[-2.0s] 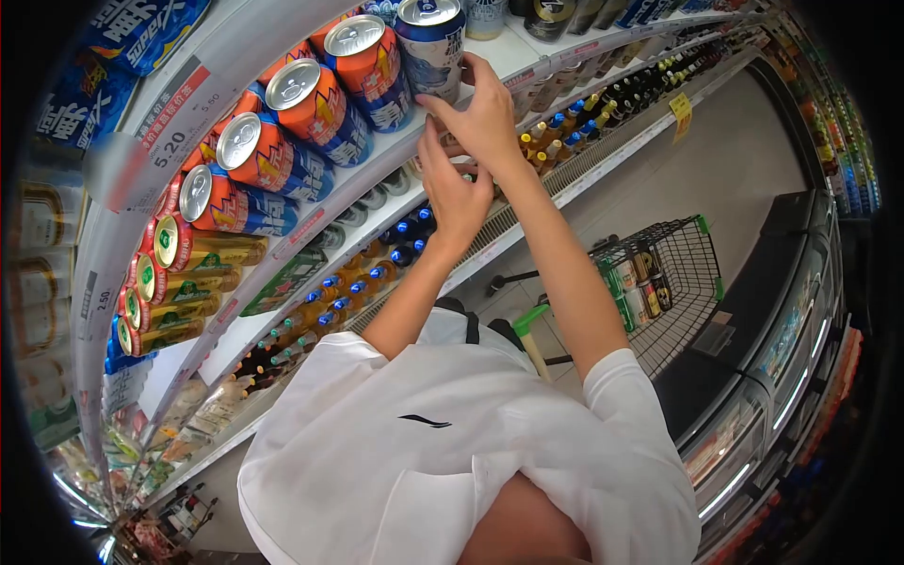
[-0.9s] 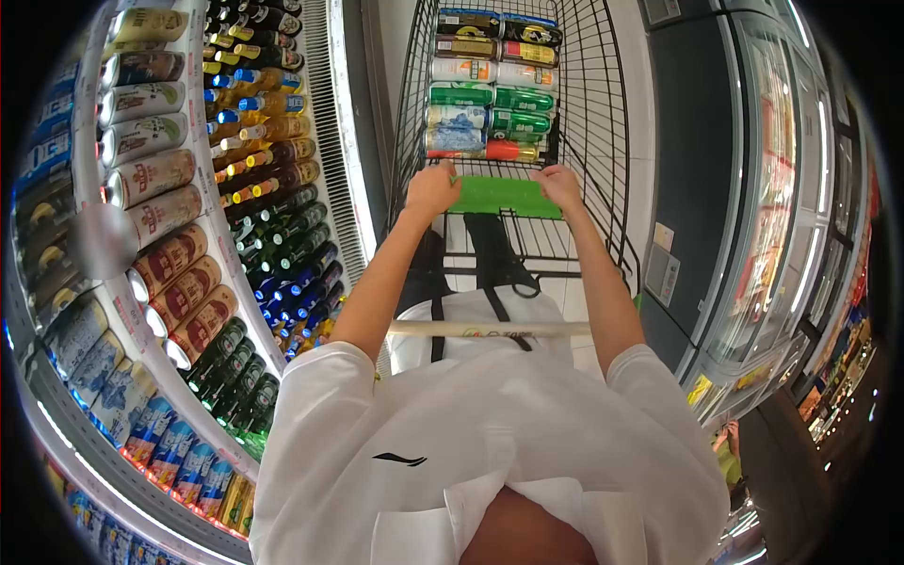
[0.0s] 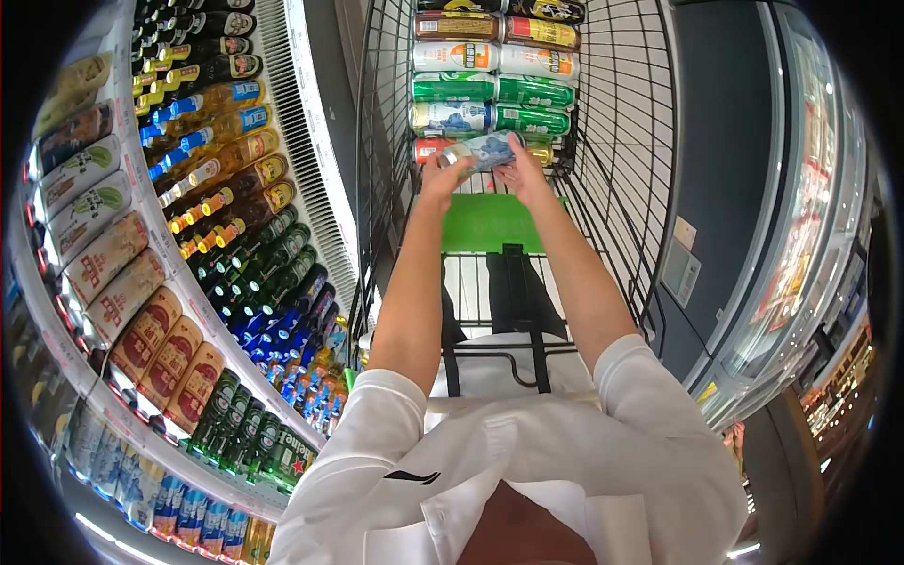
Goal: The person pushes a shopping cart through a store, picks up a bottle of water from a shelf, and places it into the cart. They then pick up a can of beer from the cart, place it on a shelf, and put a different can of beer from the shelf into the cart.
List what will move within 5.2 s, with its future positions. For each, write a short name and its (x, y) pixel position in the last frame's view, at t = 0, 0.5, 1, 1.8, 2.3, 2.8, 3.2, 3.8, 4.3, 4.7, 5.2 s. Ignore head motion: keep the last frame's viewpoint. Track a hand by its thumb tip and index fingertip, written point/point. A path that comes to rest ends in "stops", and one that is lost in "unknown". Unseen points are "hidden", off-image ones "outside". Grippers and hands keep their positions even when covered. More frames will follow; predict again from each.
blue and white beer can: (480, 153) (533, 287) (200, 500) (110, 490) (103, 472) (111, 469) stops
blue and white beer can: (452, 119) (452, 119) (452, 119) (452, 119) (452, 119) (452, 119) (452, 119) (452, 116) (489, 139) (595, 198) (365, 420)
left hand: (474, 160)/(450, 153) (532, 372)/(502, 304) (235, 481)/(182, 473) (149, 501)/(137, 504) (146, 495)/(135, 494) (275, 425)/(271, 417) (424, 292)/(422, 283) (444, 100)/(442, 113) (480, 132)/(466, 131) (590, 268)/(556, 229) (404, 522)/(438, 415)
right hand: (508, 134)/(502, 148) (615, 244)/(547, 208) (211, 522)/(171, 509) (127, 503)/(97, 489) (130, 485)/(100, 465) (338, 392)/(332, 384) (581, 271)/(582, 266) (510, 175)/(508, 184) (520, 119)/(509, 127) (630, 52)/(578, 94) (229, 419)/(215, 289)

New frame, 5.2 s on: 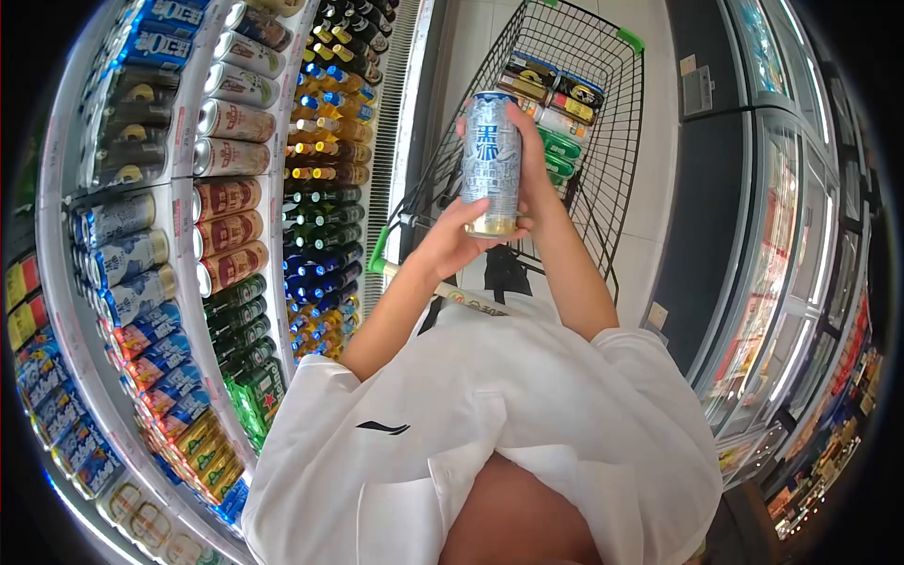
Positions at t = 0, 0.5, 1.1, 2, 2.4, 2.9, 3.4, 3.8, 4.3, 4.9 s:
blue and white beer can: (492, 162) (278, 197) (102, 266) (112, 241) (107, 249) (112, 240) (113, 238) (118, 226) stops
left hand: (493, 203)/(508, 187) (314, 245)/(289, 210) (164, 241)/(139, 246) (170, 243)/(158, 240) (167, 242)/(157, 241) (166, 245)/(156, 244) (164, 244)/(154, 246) (167, 241)/(157, 244) (162, 275)/(158, 281) (154, 290)/(153, 297)
right hand: (506, 103)/(468, 109) (243, 165)/(260, 139) (110, 275)/(81, 247) (113, 249)/(89, 230) (113, 257)/(82, 246) (119, 248)/(83, 235) (119, 241)/(80, 233) (125, 234)/(93, 224) (116, 287)/(90, 266) (108, 298)/(86, 279)

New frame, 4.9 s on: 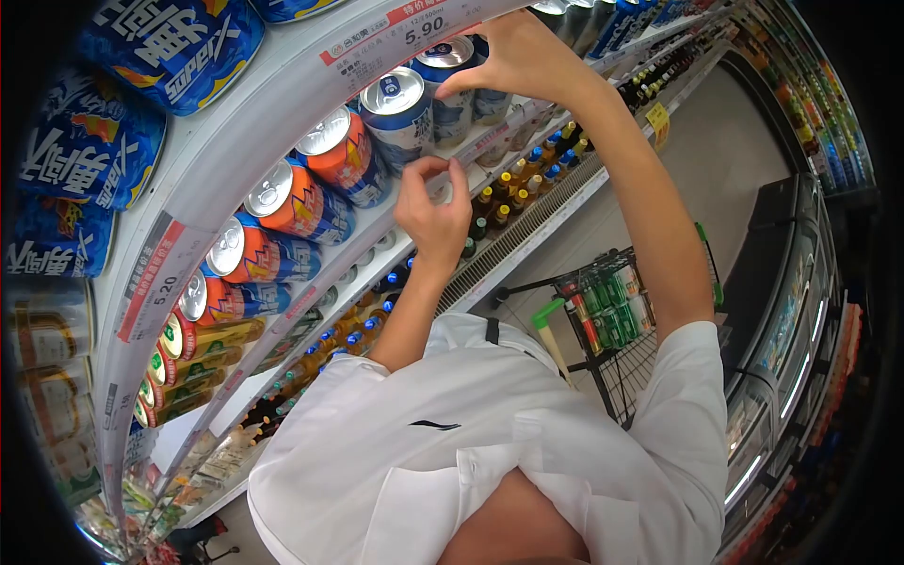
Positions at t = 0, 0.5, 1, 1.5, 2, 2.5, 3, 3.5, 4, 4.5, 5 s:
wire shopping cart with green trim: (614, 314) (614, 314) (614, 314) (614, 314) (704, 353) (705, 349) (726, 326) (746, 283) (763, 256) (784, 237) (782, 212)
left hand: (453, 163)/(441, 165) (488, 179)/(477, 178) (710, 348)/(725, 308) (759, 493)/(762, 482) (702, 395)/(709, 390) (630, 380)/(632, 365) (665, 342)/(660, 324) (686, 305)/(678, 288) (706, 292)/(699, 276) unknown
right hand: (447, 93)/(438, 31) (512, 80)/(520, 15) (576, 157)/(606, 121) (634, 441)/(642, 454) (619, 451)/(607, 457) (651, 439)/(642, 446) (686, 409)/(679, 415) (700, 380)/(696, 384) (723, 359)/(718, 365) (744, 323)/(740, 329) (755, 290)/(751, 296)

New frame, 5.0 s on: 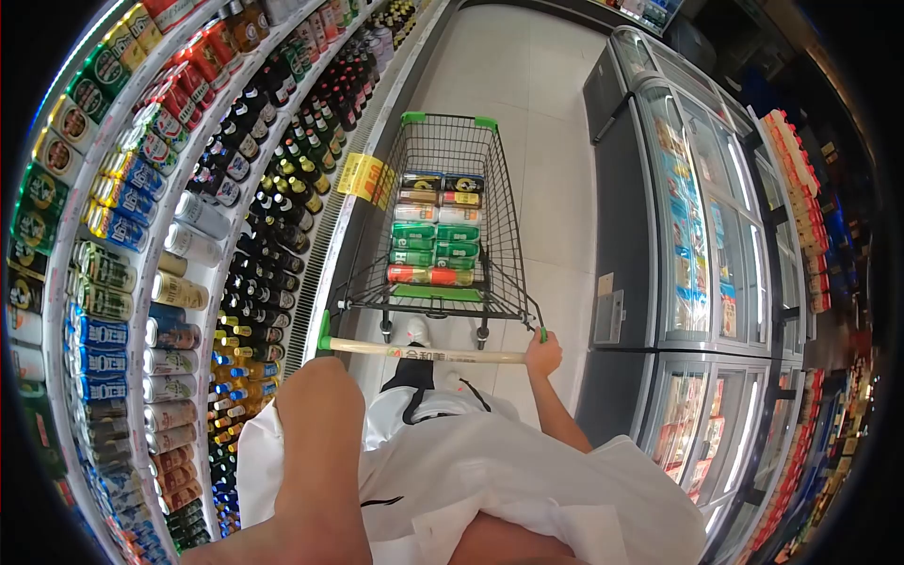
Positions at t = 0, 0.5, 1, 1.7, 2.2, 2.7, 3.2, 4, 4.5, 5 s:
wire shopping cart with green trim: (441, 233) (410, 152) (418, 99) (471, 47) (481, 21) outside outside outside outside outside
right hand: (538, 329)/(541, 336) (526, 293)/(530, 305) (515, 245)/(518, 256) (529, 165)/(532, 174) (542, 120)/(545, 127) (550, 89)/(553, 96) (552, 66)/(555, 72) (561, 41)/(565, 45) (562, 30)/(566, 34) (565, 21)/(568, 24)

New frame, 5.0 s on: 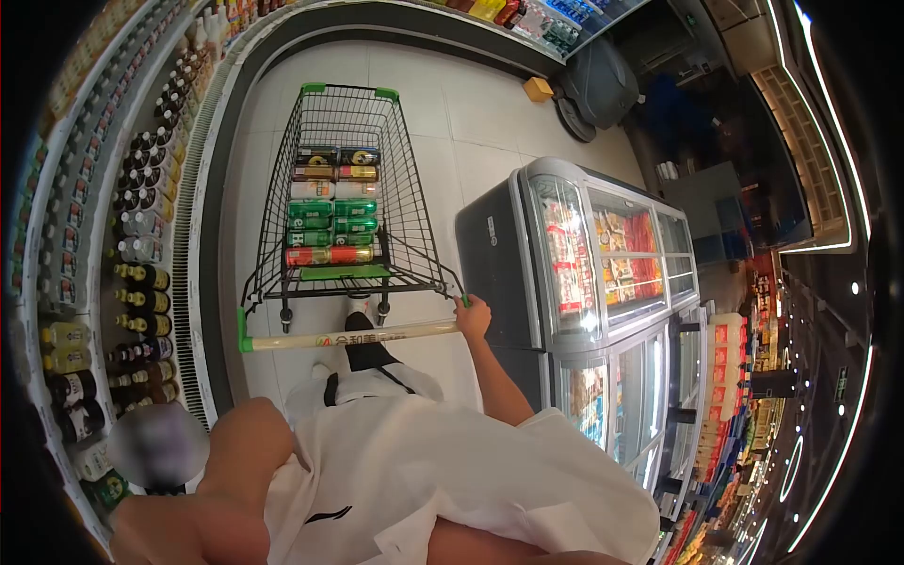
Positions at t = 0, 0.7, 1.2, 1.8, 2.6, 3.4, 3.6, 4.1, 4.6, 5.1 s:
wire shopping cart with green trim: (339, 209) (384, 59) (380, 23) outside outside outside stops
right hand: (457, 296)/(462, 301) (459, 192)/(466, 200) (450, 147)/(454, 153) (441, 94)/(446, 99) (431, 54)/(434, 59) outside outside outside outside outside

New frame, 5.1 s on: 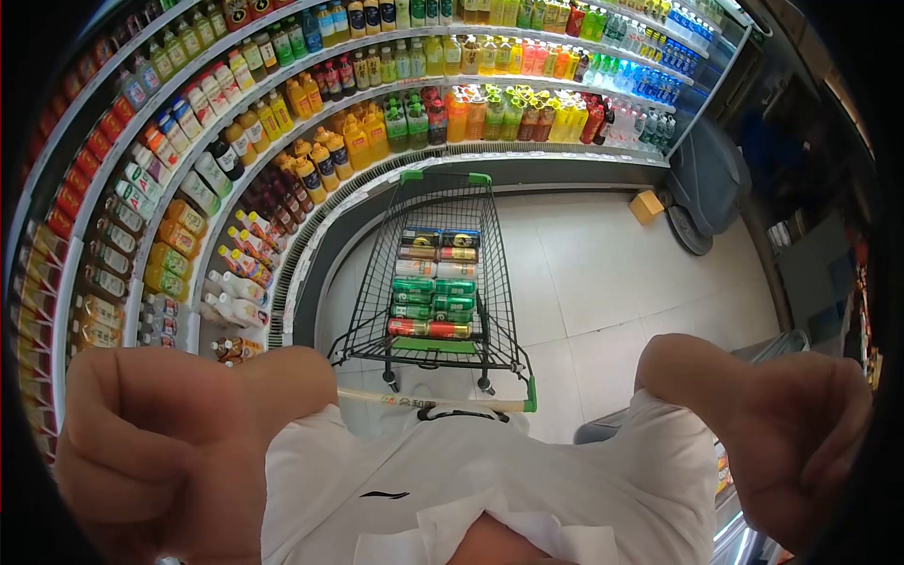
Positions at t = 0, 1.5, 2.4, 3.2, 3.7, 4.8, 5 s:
wire shopping cart with green trim: (436, 285) (444, 258) (544, 217) (618, 203) (650, 215) (726, 275) (728, 280)

